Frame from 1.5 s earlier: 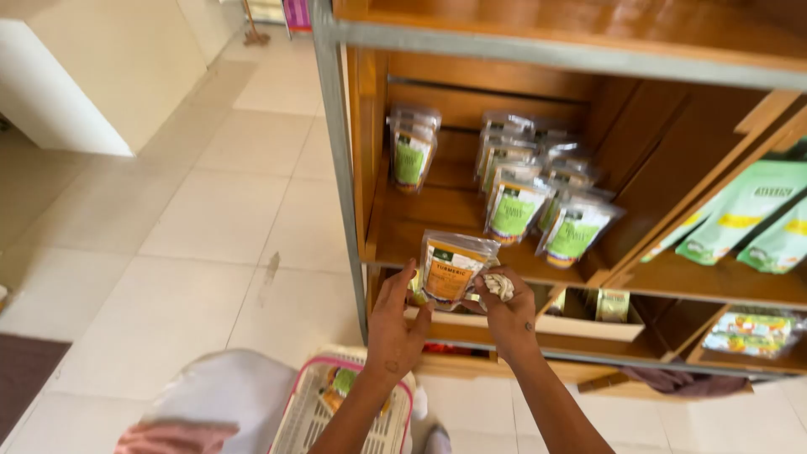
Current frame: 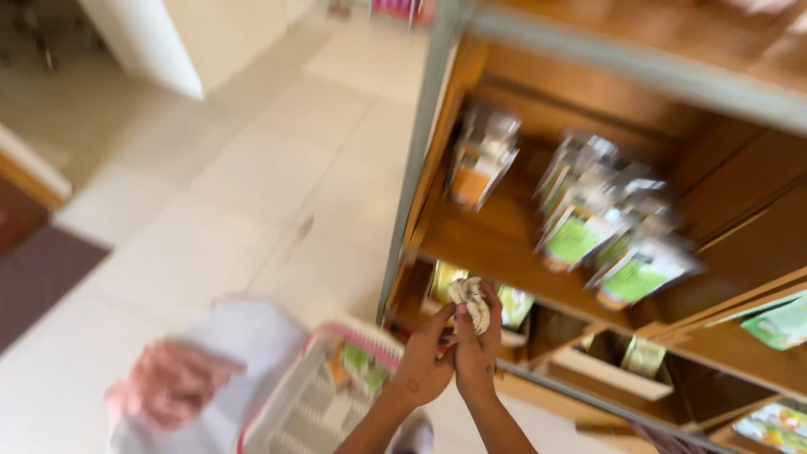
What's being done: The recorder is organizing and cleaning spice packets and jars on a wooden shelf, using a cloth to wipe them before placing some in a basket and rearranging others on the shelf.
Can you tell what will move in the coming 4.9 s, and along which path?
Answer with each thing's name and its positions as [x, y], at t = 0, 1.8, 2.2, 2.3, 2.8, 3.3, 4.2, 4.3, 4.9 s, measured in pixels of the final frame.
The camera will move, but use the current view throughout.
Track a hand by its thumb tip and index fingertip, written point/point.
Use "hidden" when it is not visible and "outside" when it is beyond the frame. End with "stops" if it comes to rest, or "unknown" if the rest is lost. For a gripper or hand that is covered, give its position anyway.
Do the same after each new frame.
cream patterned wiping cloth: [469, 303] outside [359, 453] [329, 433] [279, 441] outside outside outside outside
orange-label turmeric pouch: [337, 375] [330, 409] [286, 444] [292, 442] outside [254, 453] [224, 440] [165, 413] [224, 423]
left hand: [455, 345]/[454, 304] [345, 420]/[341, 425] [305, 438]/[311, 418] [310, 426]/[327, 408] [280, 427]/[321, 412] [252, 430]/[302, 415] [195, 430]/[237, 407] [115, 418]/[165, 378] [192, 411]/[236, 386]
right hand: [464, 306]/[480, 285] outside outside/[358, 429] [320, 453]/[330, 409] outside/[281, 424] outside [316, 447]/[309, 423] [323, 442]/[313, 423] [340, 438]/[331, 426]

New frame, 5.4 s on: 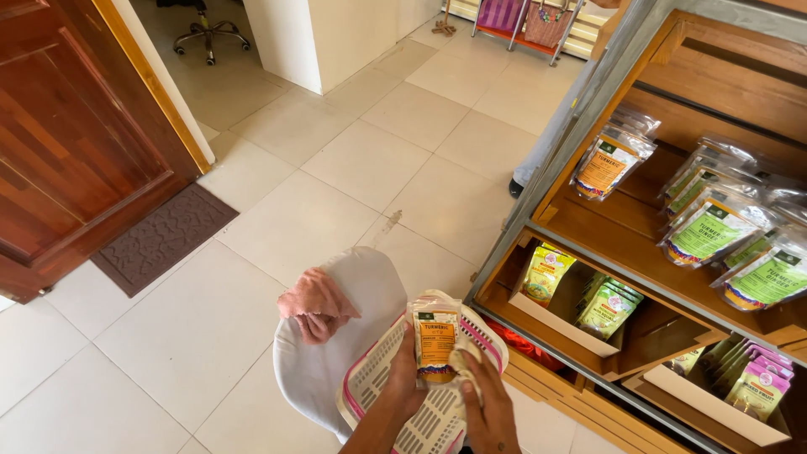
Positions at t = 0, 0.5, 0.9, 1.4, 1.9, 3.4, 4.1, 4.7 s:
cream patterned wiping cloth: [464, 362] [462, 356] [456, 350] [455, 375] [464, 376] [600, 329] [651, 223] [618, 222]
orange-label turmeric pouch: [435, 340] [453, 357] [451, 373] [442, 349] [447, 376] [562, 310] [612, 206] [593, 200]
left hand: [409, 325]/[440, 323] [439, 349]/[467, 349] [438, 347]/[463, 349] [429, 349]/[454, 347] [453, 368]/[465, 360] [569, 275]/[574, 273] [636, 242]/[610, 175] [620, 193]/[614, 168]
right hand: [469, 379]/[464, 351] [459, 377]/[460, 348] [454, 369]/[457, 340] [460, 398]/[457, 369] [474, 378]/[481, 338] [582, 321]/[595, 298] [629, 219]/[649, 198] [601, 217]/[601, 202]

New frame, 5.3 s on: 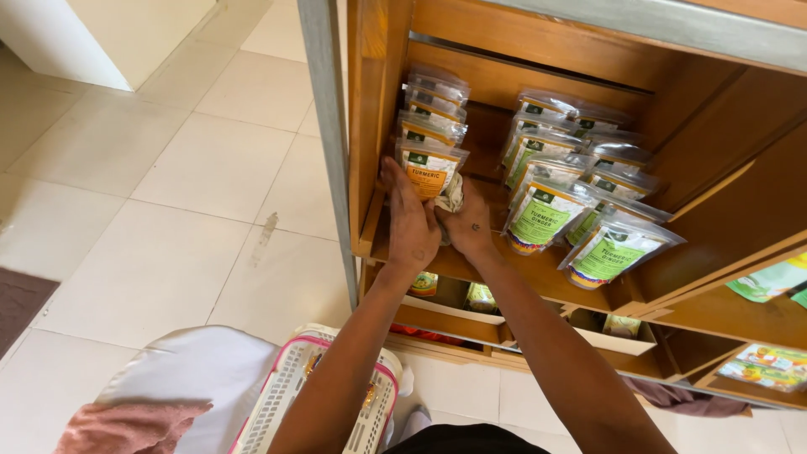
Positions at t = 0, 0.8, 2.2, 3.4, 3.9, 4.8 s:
cream patterned wiping cloth: [450, 193] [458, 193] outside [391, 432] [355, 452] outside
green-label turmeric ginger pouch: [356, 387] [356, 387] [356, 387] [335, 435] [377, 412] [373, 445]
left hand: [431, 203]/[389, 159] [438, 209]/[411, 159] [358, 452]/[351, 448] [347, 448]/[333, 430] [344, 428]/[380, 413] [341, 449]/[383, 441]
right hand: [434, 203]/[445, 179] [443, 202]/[457, 180] outside [389, 436]/[389, 422] outside/[355, 441] outside

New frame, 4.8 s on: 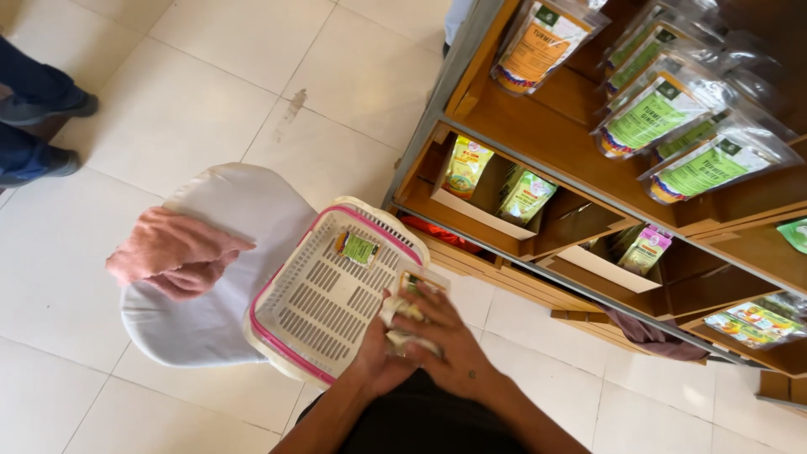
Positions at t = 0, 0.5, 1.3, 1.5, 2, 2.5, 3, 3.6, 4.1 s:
cream patterned wiping cloth: [398, 323] [392, 315] [439, 271] [432, 258] [442, 319] [534, 280] [563, 158] [533, 104] [549, 97]
green-label turmeric ginger pouch: [414, 296] [393, 283] [412, 304] [428, 312] [436, 278] [540, 238] [570, 112] [542, 47] [549, 47]
left hand: [381, 295]/[423, 295] [378, 281]/[402, 272] [383, 271]/[417, 255] [395, 275]/[433, 259] [403, 254]/[426, 229] [500, 255]/[485, 192] [512, 173]/[505, 124] [467, 187]/[462, 156] [465, 211]/[462, 183]
right hand: [407, 346]/[394, 321] [393, 339]/[391, 302] [431, 301]/[426, 280] [431, 286]/[434, 252] [426, 332]/[443, 289] [517, 263]/[522, 240] [543, 147]/[556, 122] [526, 80]/[539, 58] [534, 87]/[563, 65]

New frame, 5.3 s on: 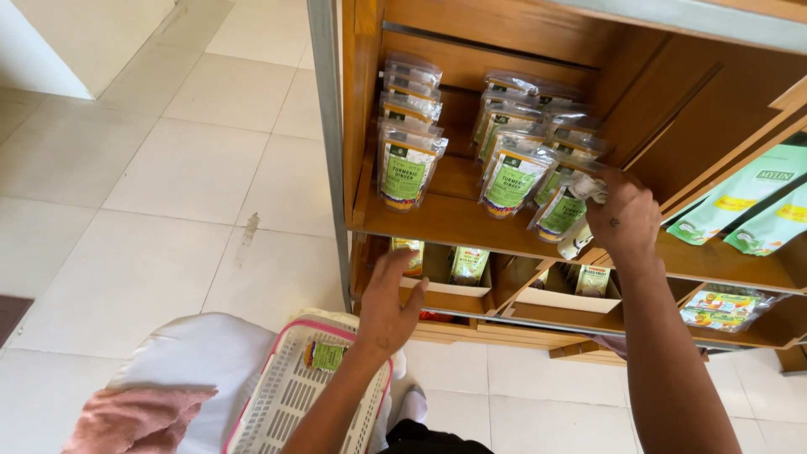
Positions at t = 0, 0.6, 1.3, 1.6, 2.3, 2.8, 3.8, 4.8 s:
cream patterned wiping cloth: [583, 208] [464, 214] [433, 210] [434, 219] [440, 217] [439, 220] [438, 217] [440, 211]
green-label turmeric ginger pouch: [406, 173] [406, 166] [421, 177] [421, 171] [422, 176] [419, 180] [412, 181] [416, 171]
left hand: [422, 283]/[414, 250] [414, 167]/[368, 144] [408, 151]/[364, 140] [412, 132]/[387, 122] [397, 100]/[375, 103] [366, 94]/[384, 99] [380, 78]/[381, 91] [378, 87]/[365, 92]
right hand: [591, 205]/[598, 178] [491, 193]/[477, 190] [415, 218]/[434, 159] [409, 206]/[416, 162] [413, 203]/[426, 155] [409, 204]/[411, 172] [410, 197]/[423, 153] [407, 192]/[429, 140]

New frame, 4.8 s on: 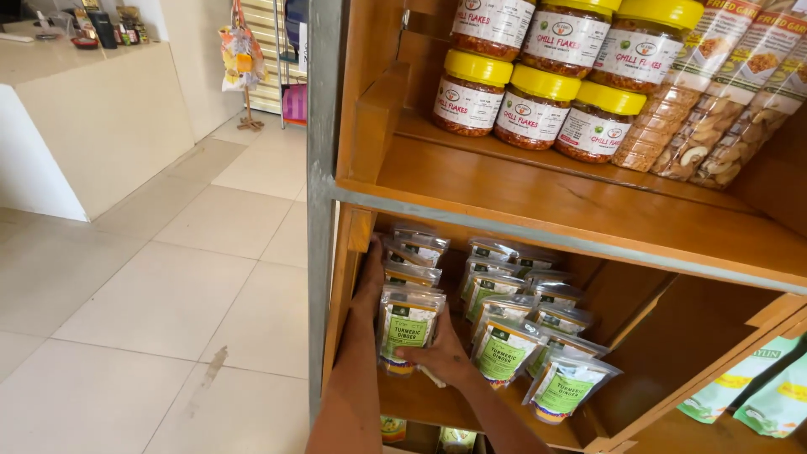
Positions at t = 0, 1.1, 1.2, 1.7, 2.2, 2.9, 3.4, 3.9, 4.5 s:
cream patterned wiping cloth: [431, 375] [435, 391] [435, 392] [469, 333] [450, 303] [451, 303] [446, 287] [444, 276] [461, 286]
orange-label turmeric pouch: [412, 293] [416, 294] [415, 285] [400, 292] [394, 293] [396, 298] [399, 294] stops
green-label turmeric ginger pouch: [407, 332] [408, 328] [407, 321] [404, 320] [404, 321] [409, 318] stops
green-label turmeric ginger pouch: [409, 256] [416, 254] [417, 253] [418, 255] [398, 253] [391, 262] [390, 261] [391, 258] [403, 254]
left hand: [375, 241]/[363, 241] [368, 258]/[383, 260] [370, 267]/[374, 264] [430, 337]/[366, 294] [431, 339]/[372, 301] [432, 327]/[376, 291] [430, 330]/[380, 291] [431, 330]/[377, 292] [438, 324]/[376, 288]
right hand: [397, 352]/[422, 295] [392, 357]/[421, 313] [395, 350]/[424, 311] [462, 282]/[453, 271] [411, 266]/[406, 248] [418, 278]/[418, 274] [412, 267]/[413, 264] [414, 248]/[426, 240] [443, 256]/[431, 254]

